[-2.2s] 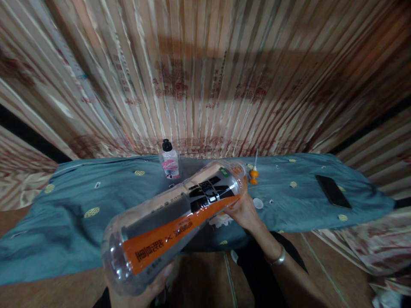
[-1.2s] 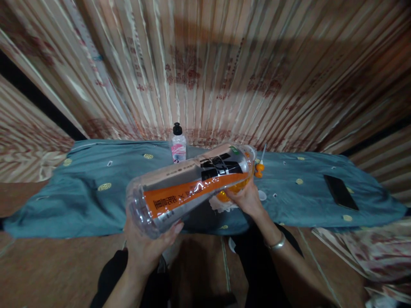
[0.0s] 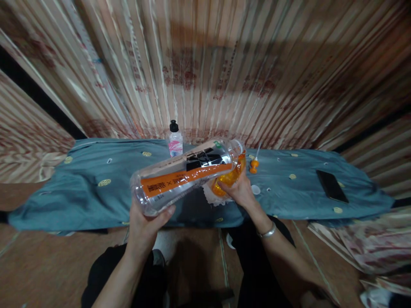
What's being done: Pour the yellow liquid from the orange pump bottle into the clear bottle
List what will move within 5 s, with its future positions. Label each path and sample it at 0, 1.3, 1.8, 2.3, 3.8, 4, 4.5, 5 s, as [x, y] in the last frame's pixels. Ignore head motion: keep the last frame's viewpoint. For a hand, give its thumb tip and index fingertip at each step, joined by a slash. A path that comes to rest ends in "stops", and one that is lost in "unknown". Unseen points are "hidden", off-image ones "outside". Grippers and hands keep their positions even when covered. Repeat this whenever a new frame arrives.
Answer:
large clear bottle with orange label: [187, 175] [199, 176] [191, 156] [168, 162] hidden [153, 168] stops
orange translucent bottle: [229, 177] [227, 173] [223, 169] stops
left hand: [174, 202]/[159, 185] [167, 188]/[178, 185] [168, 184]/[173, 174] [153, 195]/[151, 178] unknown
right hand: [218, 182]/[232, 163] [217, 180]/[228, 163] [215, 178]/[226, 156] [216, 179]/[227, 159] [216, 182]/[228, 163] [215, 182]/[226, 161] [213, 184]/[230, 157] [244, 166]/[233, 158]

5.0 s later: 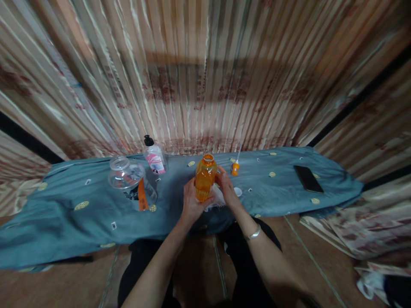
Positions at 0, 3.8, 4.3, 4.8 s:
orange translucent bottle: [205, 178] hidden [187, 183] [182, 179]
white tissue: [216, 198] hidden hidden [207, 197]
right hand: [221, 172]/[214, 165] [189, 170]/[188, 177] unknown

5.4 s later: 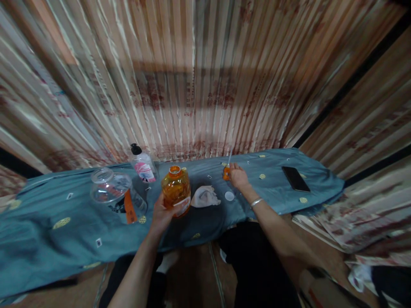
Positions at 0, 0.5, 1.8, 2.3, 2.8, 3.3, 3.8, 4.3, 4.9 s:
orange pump head with tube: [227, 171] [224, 170] [176, 155] [174, 164] [173, 165] [177, 164] [175, 165] [172, 166] [168, 168]
right hand: [230, 173]/[227, 166] [220, 173]/[220, 167] [170, 171]/[177, 168] [172, 177]/[176, 175] [169, 179]/[175, 176] [168, 179]/[180, 174] [167, 181]/[173, 169] [167, 182]/[173, 173] [168, 185]/[168, 174]

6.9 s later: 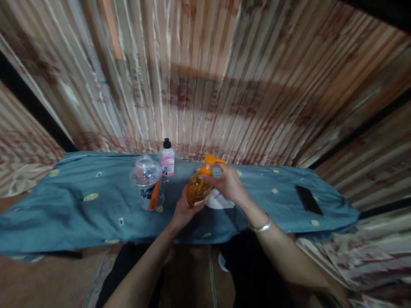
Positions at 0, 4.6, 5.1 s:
orange pump head with tube: [209, 164] hidden [198, 157]
white tissue: [219, 201] [203, 203] [210, 167]
right hand: [197, 177]/[203, 167] [202, 196]/[202, 200] [211, 188]/[205, 175]

